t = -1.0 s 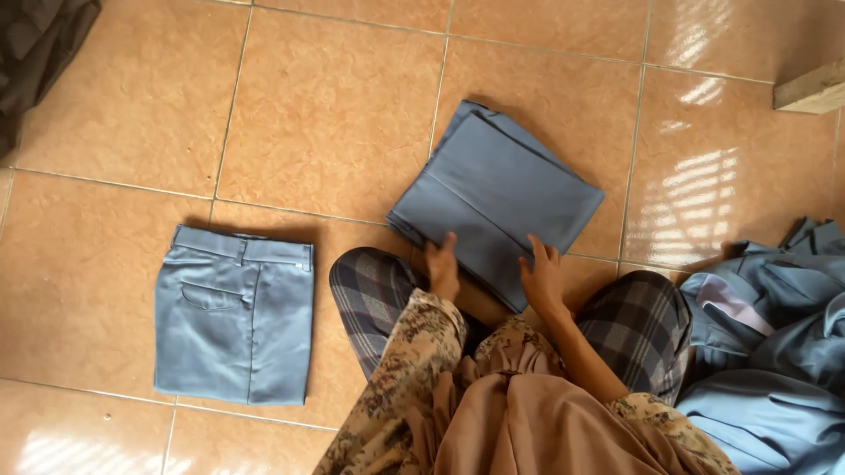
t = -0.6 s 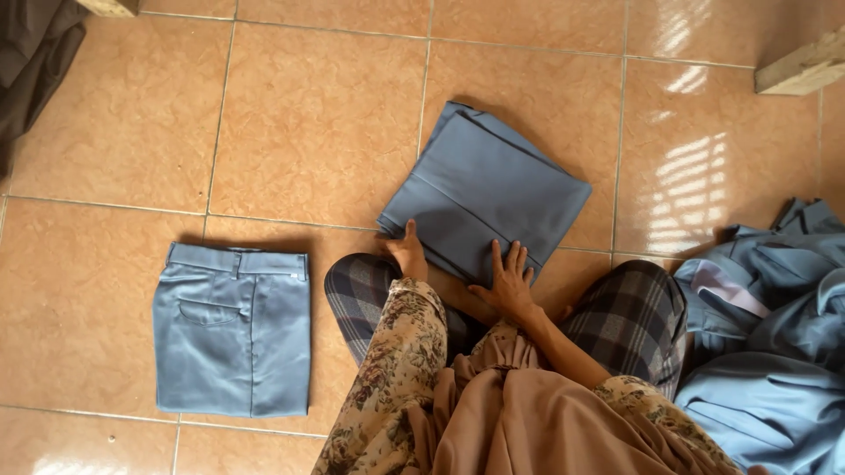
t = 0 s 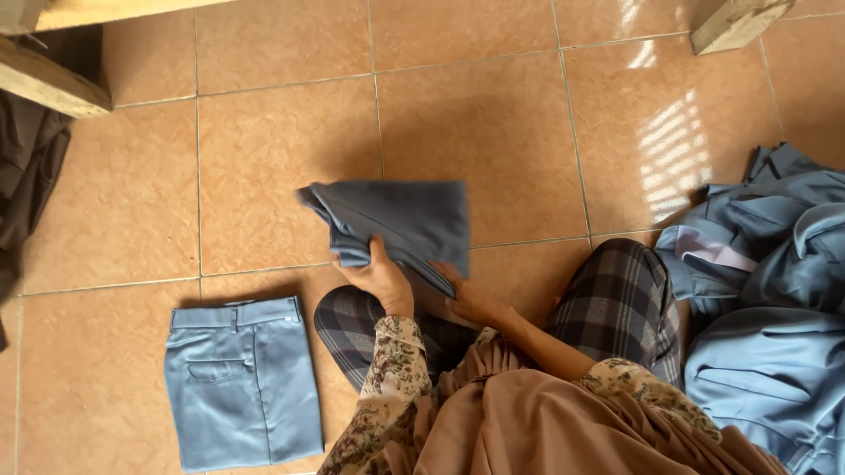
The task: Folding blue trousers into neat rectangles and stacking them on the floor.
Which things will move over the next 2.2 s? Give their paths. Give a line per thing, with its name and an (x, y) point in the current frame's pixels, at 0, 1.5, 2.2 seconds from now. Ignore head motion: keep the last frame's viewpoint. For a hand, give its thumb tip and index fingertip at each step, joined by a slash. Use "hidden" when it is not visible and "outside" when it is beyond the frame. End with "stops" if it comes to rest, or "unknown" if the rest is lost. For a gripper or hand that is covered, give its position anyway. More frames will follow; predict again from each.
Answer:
folded blue trousers: (396, 228) (488, 230) (209, 349)
left hand: (378, 232)/(345, 234) (477, 281)/(467, 280) (223, 432)/(200, 427)
right hand: (447, 302)/(439, 270) (550, 188)/(554, 185) (252, 245)/(267, 222)

